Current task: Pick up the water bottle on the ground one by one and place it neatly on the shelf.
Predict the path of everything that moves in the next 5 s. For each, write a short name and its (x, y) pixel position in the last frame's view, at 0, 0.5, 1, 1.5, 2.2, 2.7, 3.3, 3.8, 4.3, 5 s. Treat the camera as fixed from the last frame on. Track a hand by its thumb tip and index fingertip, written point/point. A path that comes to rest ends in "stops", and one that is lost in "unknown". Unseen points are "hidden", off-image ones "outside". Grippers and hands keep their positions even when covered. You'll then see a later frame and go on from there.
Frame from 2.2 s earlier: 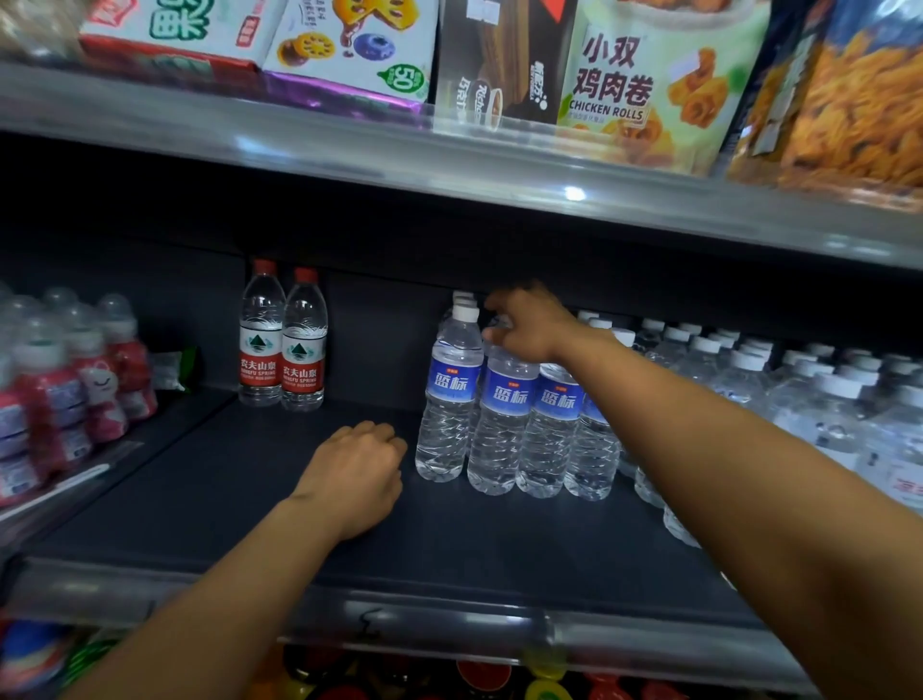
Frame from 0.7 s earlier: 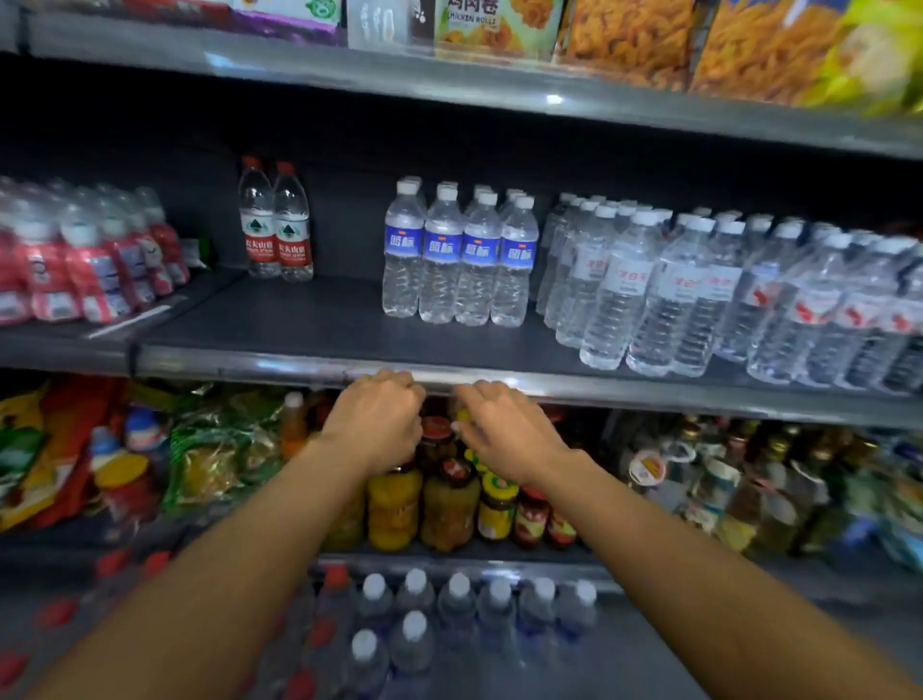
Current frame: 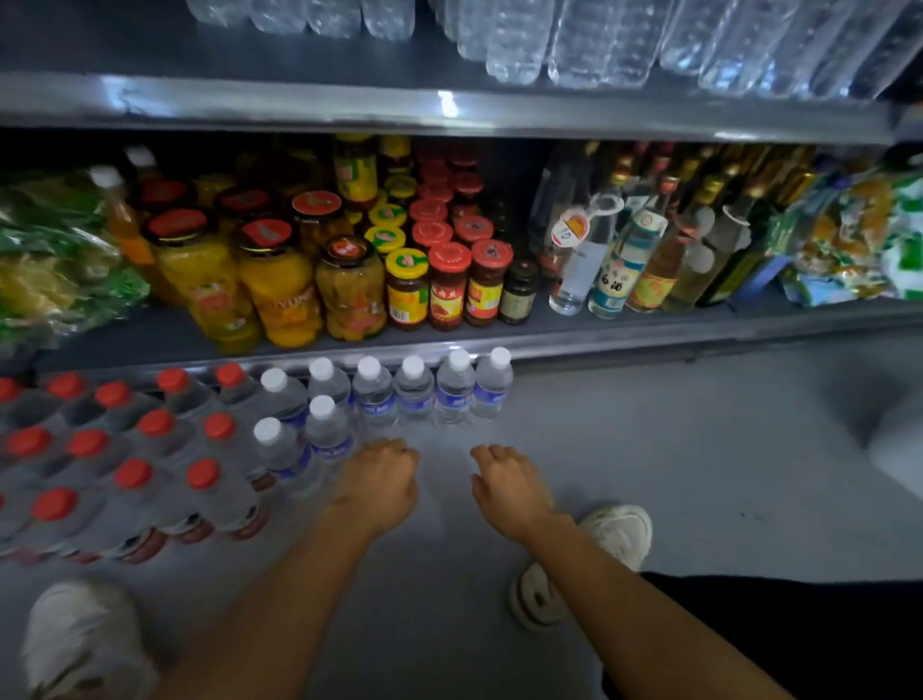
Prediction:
blue-label water bottle with white cap: (492, 384) (492, 384) (495, 395) (487, 356) outside outside outside (418, 16) stops
left hand: (409, 470)/(406, 464) (450, 438)/(449, 427) (428, 442)/(426, 436) (412, 368)/(405, 357) outside outside outside outside (356, 264)/(356, 255) (415, 453)/(413, 441)
right hand: (476, 470)/(475, 450) (492, 405)/(516, 378) (482, 396)/(509, 372) (467, 325)/(511, 308) outside outside outside outside (405, 293)/(417, 260) (467, 437)/(487, 412)

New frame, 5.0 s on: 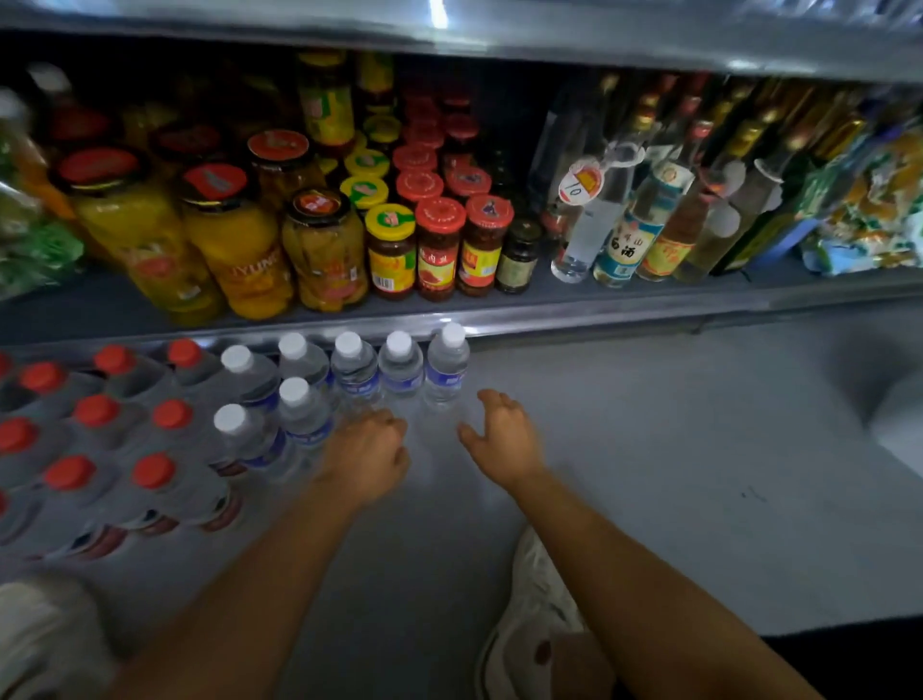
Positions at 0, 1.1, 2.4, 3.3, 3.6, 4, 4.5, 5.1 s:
blue-label water bottle with white cap: (447, 367) (462, 399) outside outside outside outside stops
left hand: (401, 442)/(399, 427) (384, 427)/(379, 414) outside outside outside outside (295, 307)/(296, 280) (371, 455)/(371, 433)
right hand: (460, 423)/(481, 394) (447, 386)/(483, 362) outside outside outside outside (363, 326)/(379, 284) (405, 430)/(421, 395)

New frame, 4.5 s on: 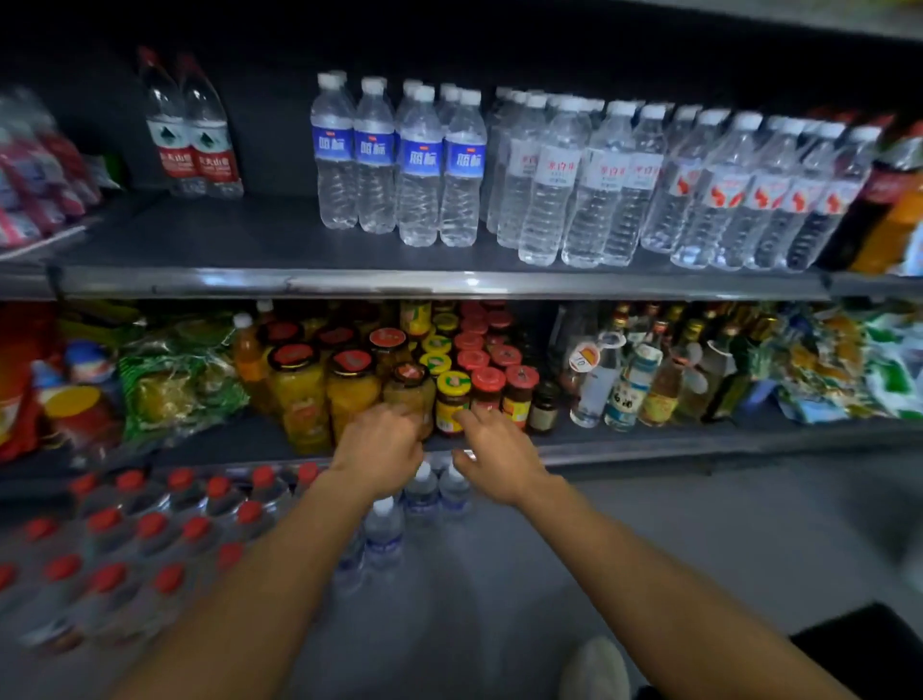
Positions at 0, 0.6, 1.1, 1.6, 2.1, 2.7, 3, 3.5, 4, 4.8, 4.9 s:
blue-label water bottle with white cap: (456, 488) (456, 488) (455, 489) (466, 523) (474, 406) (397, 203) (366, 156) (368, 164) (374, 168) stops
left hand: (421, 434)/(418, 420) (437, 559)/(436, 543) (436, 570)/(436, 558) (431, 559)/(430, 550) (420, 434)/(416, 427) (355, 243)/(352, 233) (336, 228)/(334, 219) (336, 230)/(337, 222) (341, 236)/(343, 228) (349, 250)/(348, 239) (358, 267)/(357, 259)
right hand: (454, 447)/(462, 423) (463, 540)/(474, 513) (447, 506)/(462, 467) (457, 519)/(480, 497) (462, 380)/(491, 381) (377, 163)/(422, 176) (349, 123)/(390, 124) (340, 132)/(374, 127) (342, 123)/(381, 114) (396, 232)/(401, 205) (407, 264)/(411, 240)

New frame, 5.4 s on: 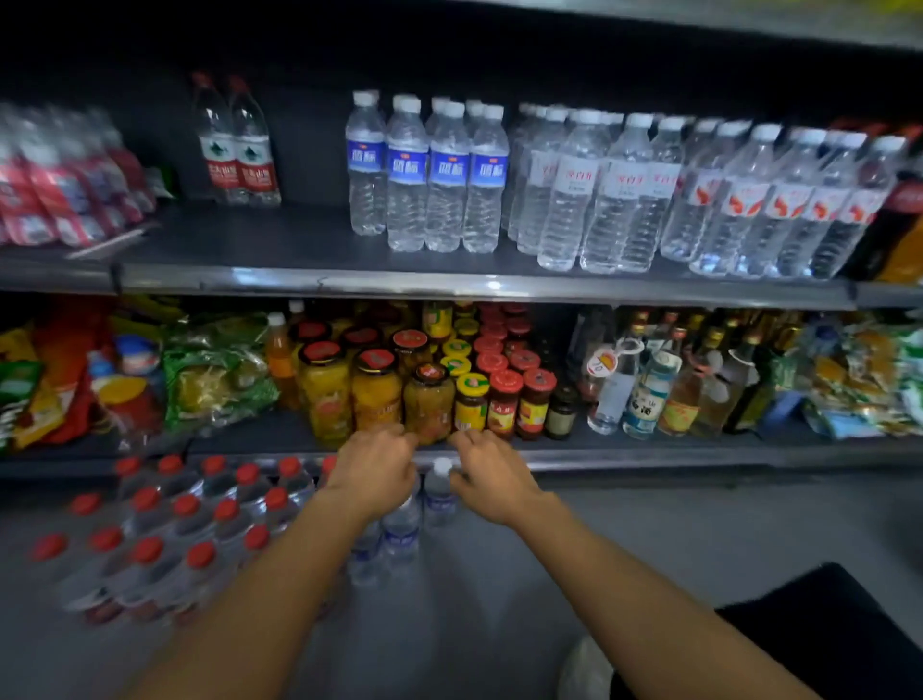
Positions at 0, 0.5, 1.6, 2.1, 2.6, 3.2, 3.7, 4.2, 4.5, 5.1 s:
blue-label water bottle with white cap: (401, 528) (401, 528) (422, 555) (415, 393) (380, 182) (362, 179) stops
left hand: (413, 452)/(410, 444) (376, 592)/(376, 576) (363, 581)/(360, 575) (357, 403)/(355, 396) (325, 205)/(323, 190) (313, 226)/(315, 216) (324, 236)/(328, 228) (346, 302)/(344, 293) (377, 431)/(378, 421) (369, 663)/(369, 635)
right hand: (454, 469)/(457, 445) (417, 561)/(425, 525) (406, 549)/(419, 520) (405, 381)/(418, 354) (364, 137)/(381, 121) (344, 149)/(357, 96) (356, 148)/(366, 106) (362, 249)/(367, 221) (409, 425)/(413, 401) (425, 596)/(428, 563)

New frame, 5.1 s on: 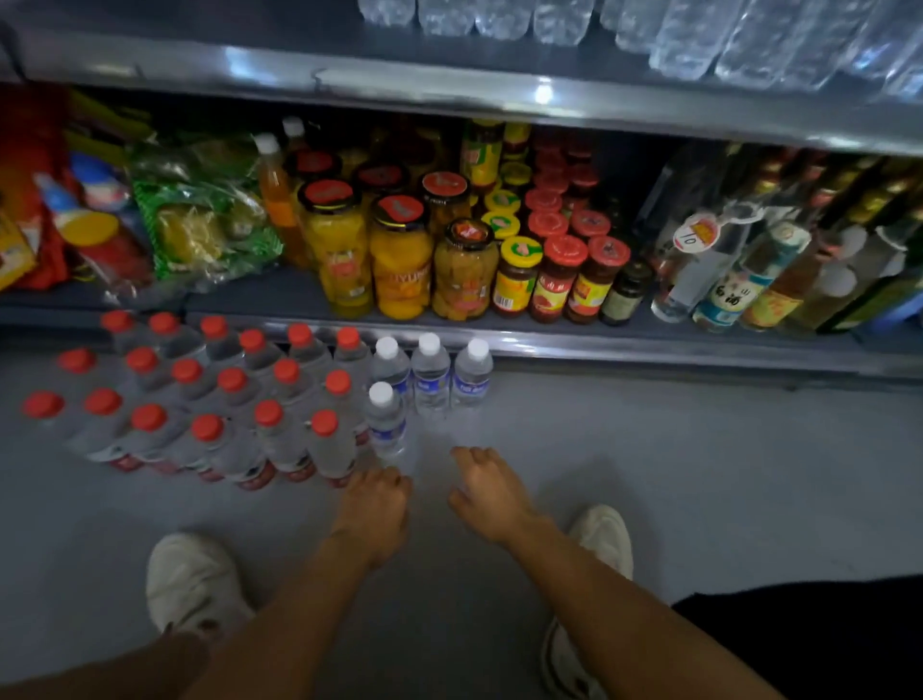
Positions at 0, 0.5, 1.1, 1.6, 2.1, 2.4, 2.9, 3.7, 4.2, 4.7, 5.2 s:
blue-label water bottle with white cap: (385, 421) (384, 419) (391, 423) (459, 351) outside outside outside outside outside stops
left hand: (393, 544)/(392, 517) (359, 525)/(359, 504) (355, 516)/(354, 496) (395, 389)/(393, 365) outside outside outside outside outside (461, 285)/(458, 265) (441, 423)/(432, 405)
right hand: (454, 486)/(457, 451) (374, 453)/(400, 408) (377, 428)/(402, 398) (455, 339)/(472, 314) outside outside outside outside outside (499, 310)/(503, 273) (488, 418)/(504, 380)

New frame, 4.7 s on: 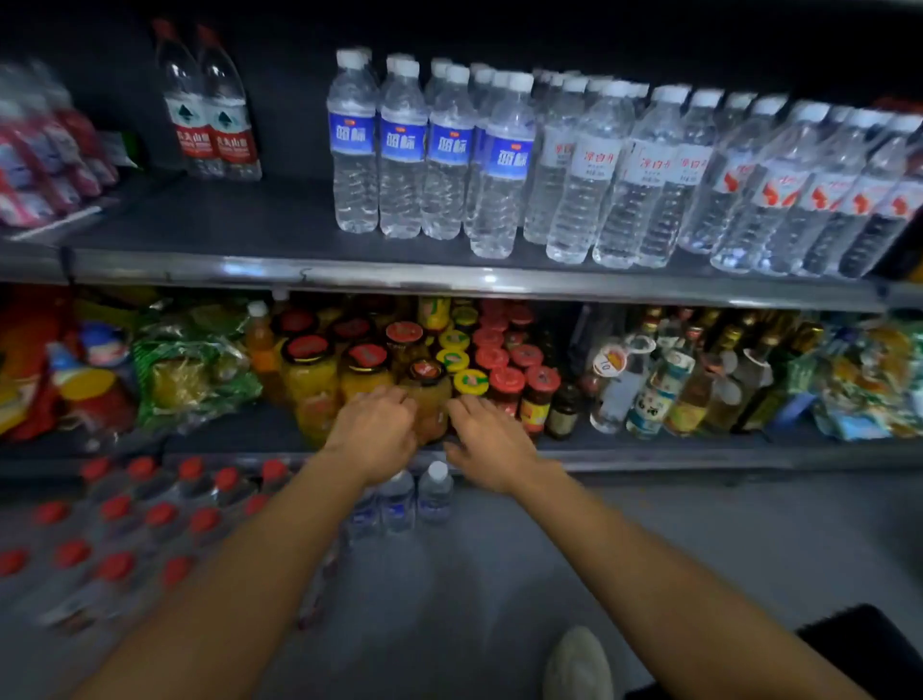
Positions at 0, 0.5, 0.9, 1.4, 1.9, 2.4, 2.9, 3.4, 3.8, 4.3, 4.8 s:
blue-label water bottle with white cap: (434, 494) (434, 494) (435, 493) (441, 517) (436, 384) (446, 149) (446, 165) (445, 168) (447, 158) stops
left hand: (414, 425)/(413, 408) (405, 549)/(397, 531) (402, 560)/(397, 545) (393, 551)/(389, 534) (386, 397)/(380, 377) (374, 238)/(372, 218) (379, 249)/(376, 234) (380, 244)/(378, 234) (378, 234)/(376, 213) (363, 407)/(359, 394) (374, 544)/(372, 531)
right hand: (447, 443)/(450, 411) (450, 539)/(463, 500) (422, 504)/(445, 473) (428, 512)/(449, 493) (421, 368)/(447, 349) (435, 104)/(459, 103) (431, 124)/(463, 102) (436, 124)/(465, 83) (420, 202)/(433, 167) (406, 435)/(418, 411) (411, 516)/(423, 485)

